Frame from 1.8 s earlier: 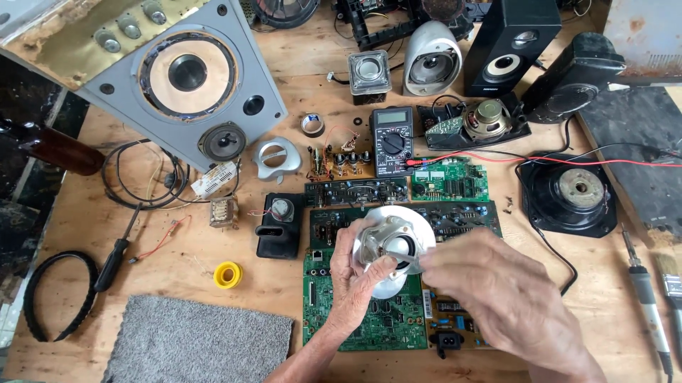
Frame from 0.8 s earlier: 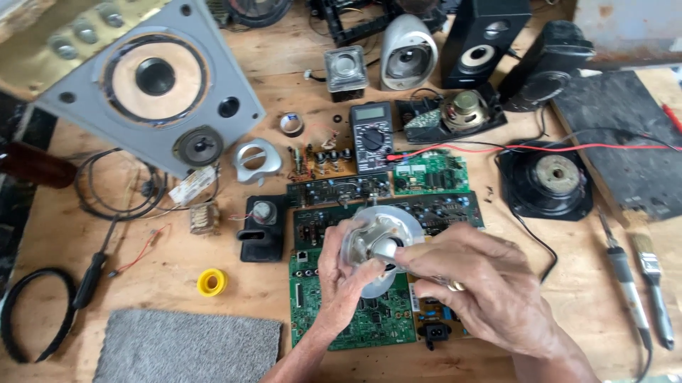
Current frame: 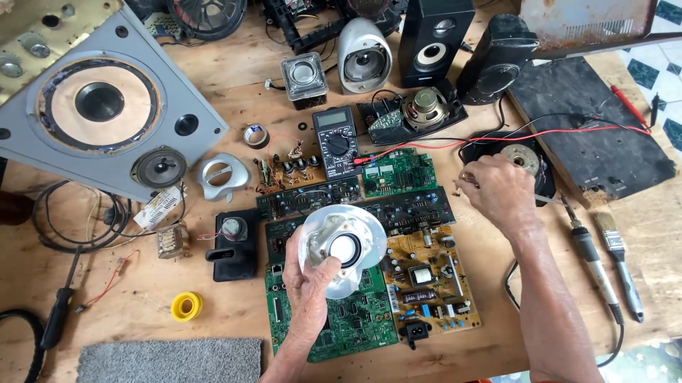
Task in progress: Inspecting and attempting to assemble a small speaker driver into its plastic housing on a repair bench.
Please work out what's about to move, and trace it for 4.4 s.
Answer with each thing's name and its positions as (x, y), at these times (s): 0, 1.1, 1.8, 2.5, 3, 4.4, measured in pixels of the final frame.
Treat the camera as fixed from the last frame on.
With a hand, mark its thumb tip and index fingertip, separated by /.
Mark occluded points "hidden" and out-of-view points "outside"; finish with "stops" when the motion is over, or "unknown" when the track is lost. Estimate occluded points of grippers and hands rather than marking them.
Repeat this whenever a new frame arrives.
clear-handled tester screwdriver with brass cap: (511, 191) (510, 183) (458, 182) (417, 225) (386, 222) (393, 188)
right hand: (456, 183)/(468, 177) (482, 166)/(481, 161) (449, 191)/(456, 180) (382, 232)/(380, 232) (354, 238)/(352, 234) (385, 207)/(372, 206)

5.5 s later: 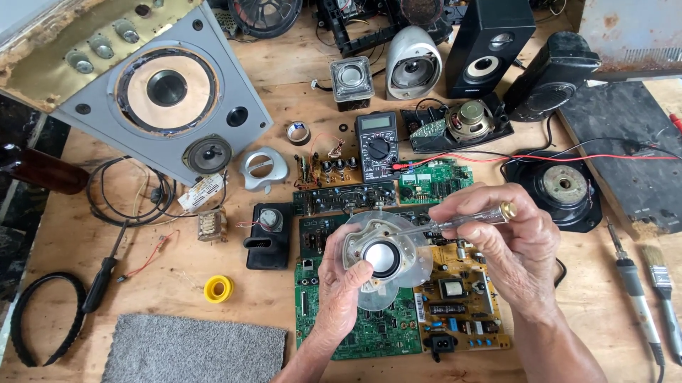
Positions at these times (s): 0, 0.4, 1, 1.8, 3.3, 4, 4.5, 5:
clear-handled tester screwdriver with brass cap: (456, 222) (454, 222) (445, 229) (443, 239) (451, 238) (445, 257) (438, 248) (433, 243)
right hand: (468, 226)/(466, 211) (463, 222)/(464, 210) (424, 232)/(446, 211) (440, 249)/(440, 226) (441, 240)/(453, 229) (427, 263)/(443, 240) (440, 258)/(430, 241) (450, 250)/(428, 233)

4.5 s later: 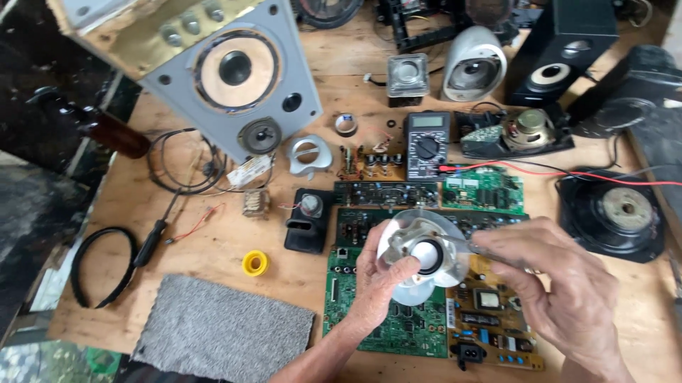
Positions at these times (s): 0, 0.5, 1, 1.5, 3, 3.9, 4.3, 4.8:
small speaker driver in clear plastic housing: (424, 252) (418, 251) (416, 250) (416, 253) (415, 252) (429, 265) (429, 267) (422, 267)
clear-handled tester screwdriver with brass cap: (492, 253) (484, 248) (478, 245) (486, 250) (487, 255) (530, 242) (570, 259) (463, 266)
left hand: (413, 264)/(401, 221) (407, 263)/(400, 220) (405, 260)/(397, 221) (407, 263)/(402, 225) (403, 260)/(398, 222) (418, 280)/(408, 234) (419, 287)/(405, 236) (412, 279)/(409, 230)
right hand: (494, 263)/(484, 245) (503, 257)/(481, 237) (505, 256)/(483, 235) (505, 255)/(481, 234) (492, 263)/(482, 245) (542, 243)/(562, 223) (593, 254)/(591, 242) (443, 297)/(438, 238)

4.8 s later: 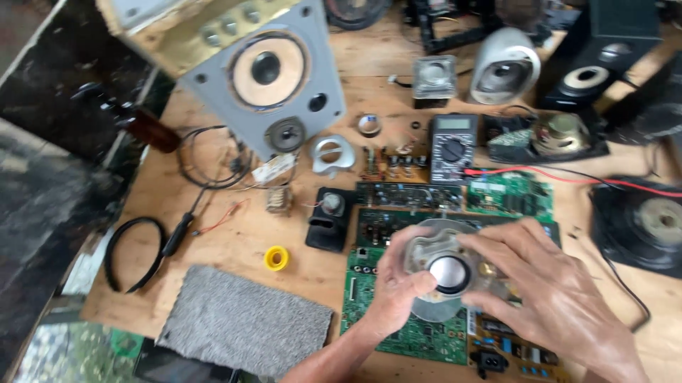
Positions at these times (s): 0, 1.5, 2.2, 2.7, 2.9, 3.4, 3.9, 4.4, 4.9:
small speaker driver in clear plastic housing: (445, 269) (443, 261) (430, 239) (430, 238) (430, 239) (436, 245) (434, 246) (433, 244) (428, 238)
clear-handled tester screwdriver with brass cap: (488, 270) (497, 260) (643, 236) (637, 242) (638, 241) (496, 301) (482, 291) (502, 286) (468, 309)
left hand: (435, 280)/(433, 231) (434, 271)/(421, 223) (413, 246)/(407, 213) (412, 245)/(406, 215) (413, 247)/(406, 214) (424, 258)/(409, 219) (425, 260)/(402, 219) (425, 256)/(405, 220) (421, 250)/(402, 215)
right hand: (466, 301)/(463, 241) (477, 282)/(464, 227) (581, 218)/(598, 220) (578, 223)/(595, 232) (593, 226)/(599, 229) (454, 281)/(457, 281) (442, 269)/(447, 268) (441, 282)/(443, 270) (444, 277)/(438, 265)

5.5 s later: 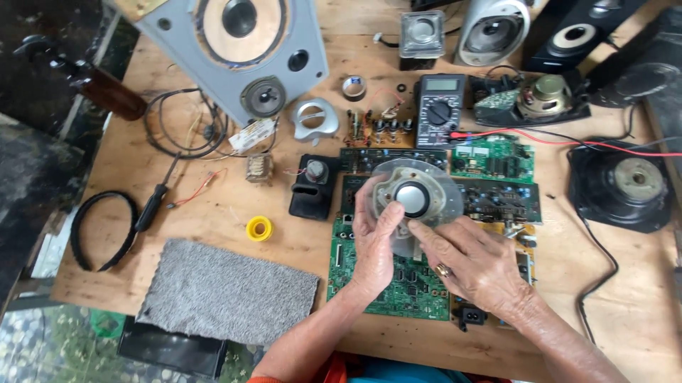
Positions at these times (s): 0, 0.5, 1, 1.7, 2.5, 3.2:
small speaker driver in clear plastic housing: (412, 200) (424, 204) (435, 205) (439, 211) (437, 213) (434, 212)
clear-handled tester screwdriver with brass cap: (448, 270) (529, 229) (540, 243) (528, 244) (515, 250) (528, 254)
left hand: (398, 206)/(386, 179) (407, 214)/(396, 180) (432, 238)/(409, 177) (437, 245)/(408, 180) (435, 245)/(405, 183) (433, 249)/(397, 184)
right hand: (443, 241)/(415, 225) (524, 237)/(505, 215) (566, 268)/(552, 246) (548, 261)/(539, 236) (527, 268)/(524, 243) (551, 273)/(548, 246)

